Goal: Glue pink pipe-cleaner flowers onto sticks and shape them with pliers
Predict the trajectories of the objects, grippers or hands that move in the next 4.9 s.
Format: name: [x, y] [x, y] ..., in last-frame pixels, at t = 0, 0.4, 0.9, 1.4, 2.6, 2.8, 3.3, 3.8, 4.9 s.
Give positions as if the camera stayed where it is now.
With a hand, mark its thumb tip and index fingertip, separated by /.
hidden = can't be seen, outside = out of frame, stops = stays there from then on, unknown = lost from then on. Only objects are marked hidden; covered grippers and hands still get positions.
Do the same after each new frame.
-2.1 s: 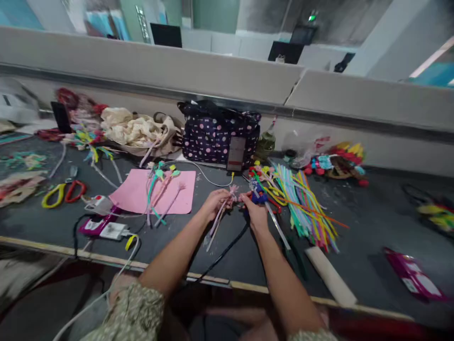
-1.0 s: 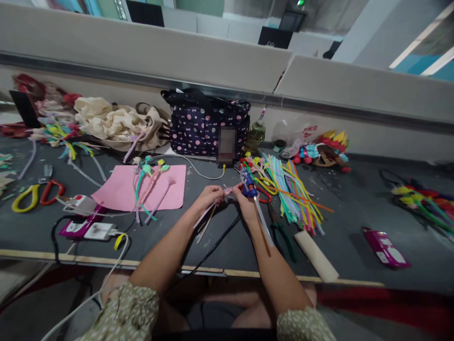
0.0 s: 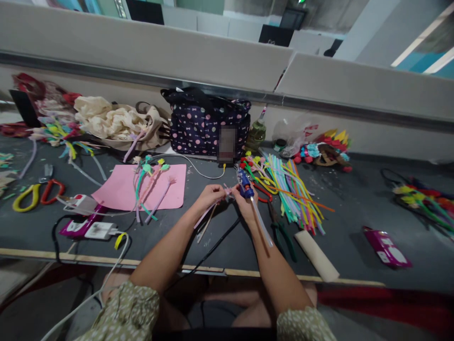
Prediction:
pink pipe-cleaner flower with pink stem: [211, 206] [212, 206] [212, 206] [212, 207] [213, 206] [213, 206] [212, 206] [213, 204] [210, 196]
left hand: [227, 195]/[224, 197] [230, 194]/[224, 197] [231, 194]/[225, 198] [230, 195]/[225, 198] [229, 197]/[223, 199] [229, 197]/[223, 199] [230, 197]/[224, 199] [226, 190]/[223, 194] [218, 180]/[216, 182]

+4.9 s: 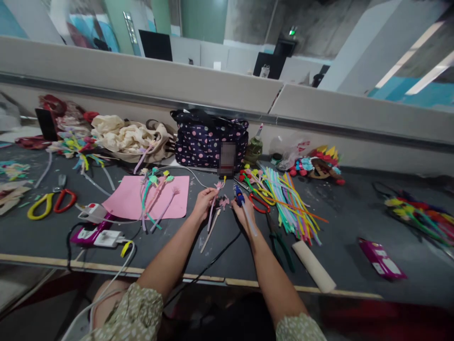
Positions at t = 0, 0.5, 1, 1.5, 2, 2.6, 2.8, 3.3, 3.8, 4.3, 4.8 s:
right hand: [234, 200]/[236, 200] [234, 197]/[236, 196] [235, 195]/[236, 195] [236, 197]/[237, 196] [238, 198]/[239, 197] [235, 198]/[237, 199] [229, 201]/[229, 202] [226, 203]/[227, 202] stops

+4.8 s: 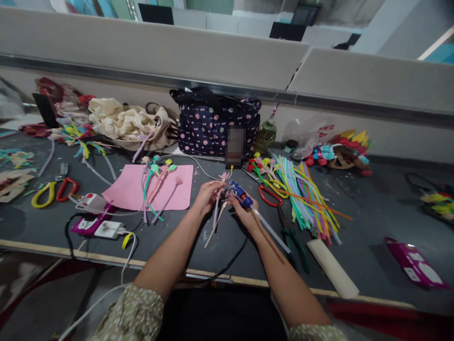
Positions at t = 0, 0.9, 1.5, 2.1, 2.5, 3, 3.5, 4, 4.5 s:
blue hot glue gun: [242, 196] [245, 196] [245, 196] [244, 195] [244, 196] [244, 196] [243, 195] [243, 196] [252, 190]
right hand: [231, 197]/[231, 196] [232, 195]/[231, 194] [231, 195]/[231, 195] [231, 196]/[232, 196] [231, 196]/[232, 196] [231, 196]/[232, 195] [230, 196]/[231, 197] [230, 197]/[231, 198] [241, 194]/[245, 193]

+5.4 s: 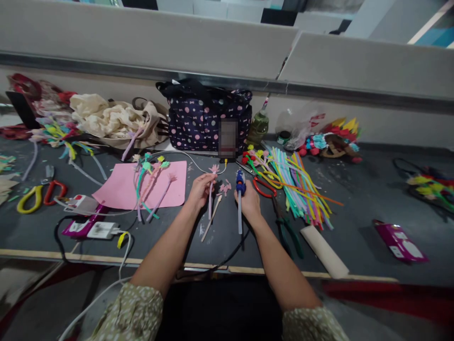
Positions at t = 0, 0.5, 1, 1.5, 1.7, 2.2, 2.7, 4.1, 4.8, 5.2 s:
blue hot glue gun: [240, 183] [250, 185] [249, 185] [249, 184] [250, 184] [255, 185] [258, 184] [251, 182] [247, 181] [246, 181]
pink pipe-cleaner flower with pink stem: [211, 189] [219, 195] [220, 197] [220, 196] [219, 196] [220, 198] [215, 203] [212, 204] stops
left hand: [216, 176]/[216, 176] [227, 184]/[226, 184] [227, 185]/[227, 186] [227, 185]/[226, 185] [226, 184]/[225, 184] [224, 182]/[223, 182] [228, 188]/[228, 190] [228, 193]/[227, 196] [227, 196]/[228, 197] [227, 197]/[228, 198]
right hand: [236, 191]/[239, 188] [238, 186]/[243, 185] [235, 187]/[240, 187] [234, 186]/[236, 185] [234, 186]/[236, 186] [238, 184]/[245, 182] [242, 182]/[250, 181] [237, 186]/[241, 186] [236, 188]/[240, 187] [236, 190]/[239, 189]

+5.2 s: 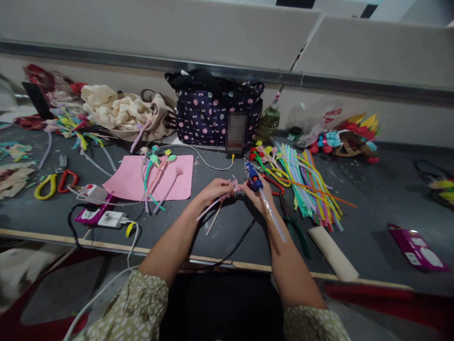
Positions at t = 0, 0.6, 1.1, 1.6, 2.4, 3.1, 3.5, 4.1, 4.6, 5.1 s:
blue hot glue gun: [254, 177] [254, 178] [253, 178] [268, 176] [261, 178] [261, 179] [261, 180] [252, 181] [250, 183] [262, 182]
pink pipe-cleaner flower with pink stem: [217, 200] [217, 200] [216, 200] [221, 200] [223, 190] [218, 184] [214, 185] [216, 184] stops
left hand: [234, 193]/[235, 194] [234, 193]/[235, 195] [234, 193]/[234, 196] [237, 189]/[235, 192] [231, 176]/[231, 177] [225, 171]/[222, 172] [222, 171]/[220, 174] [224, 170]/[220, 173] stops
right hand: [243, 186]/[246, 185] [243, 186]/[247, 185] [243, 187]/[247, 186] [252, 177]/[255, 178] [246, 179]/[250, 180] [251, 175]/[248, 183] [250, 175]/[245, 184] [240, 181]/[238, 188] [238, 182]/[237, 188] [251, 176]/[247, 185]

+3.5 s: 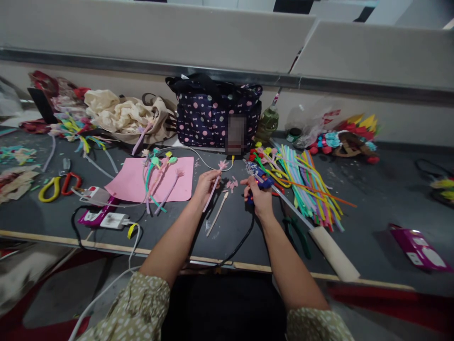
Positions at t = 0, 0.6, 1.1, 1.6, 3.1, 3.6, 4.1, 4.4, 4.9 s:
blue hot glue gun: [261, 181] [251, 182] [250, 183] [261, 182] [256, 184] [257, 182] [256, 183] [260, 182] [264, 181]
pink pipe-cleaner flower with pink stem: [214, 186] [216, 185] [220, 184] [219, 186] [166, 191] [170, 192] [174, 192] [176, 191] [178, 190]
left hand: [223, 172]/[220, 175] [224, 171]/[221, 174] [225, 172]/[223, 173] [225, 171]/[224, 174] [172, 182]/[169, 184] unknown
right hand: [250, 176]/[245, 185] [240, 182]/[238, 189] [238, 183]/[237, 189] [251, 176]/[247, 186] [246, 179]/[244, 188] [248, 178]/[245, 186] [247, 178]/[244, 187] [250, 176]/[246, 184] [254, 174]/[251, 184]

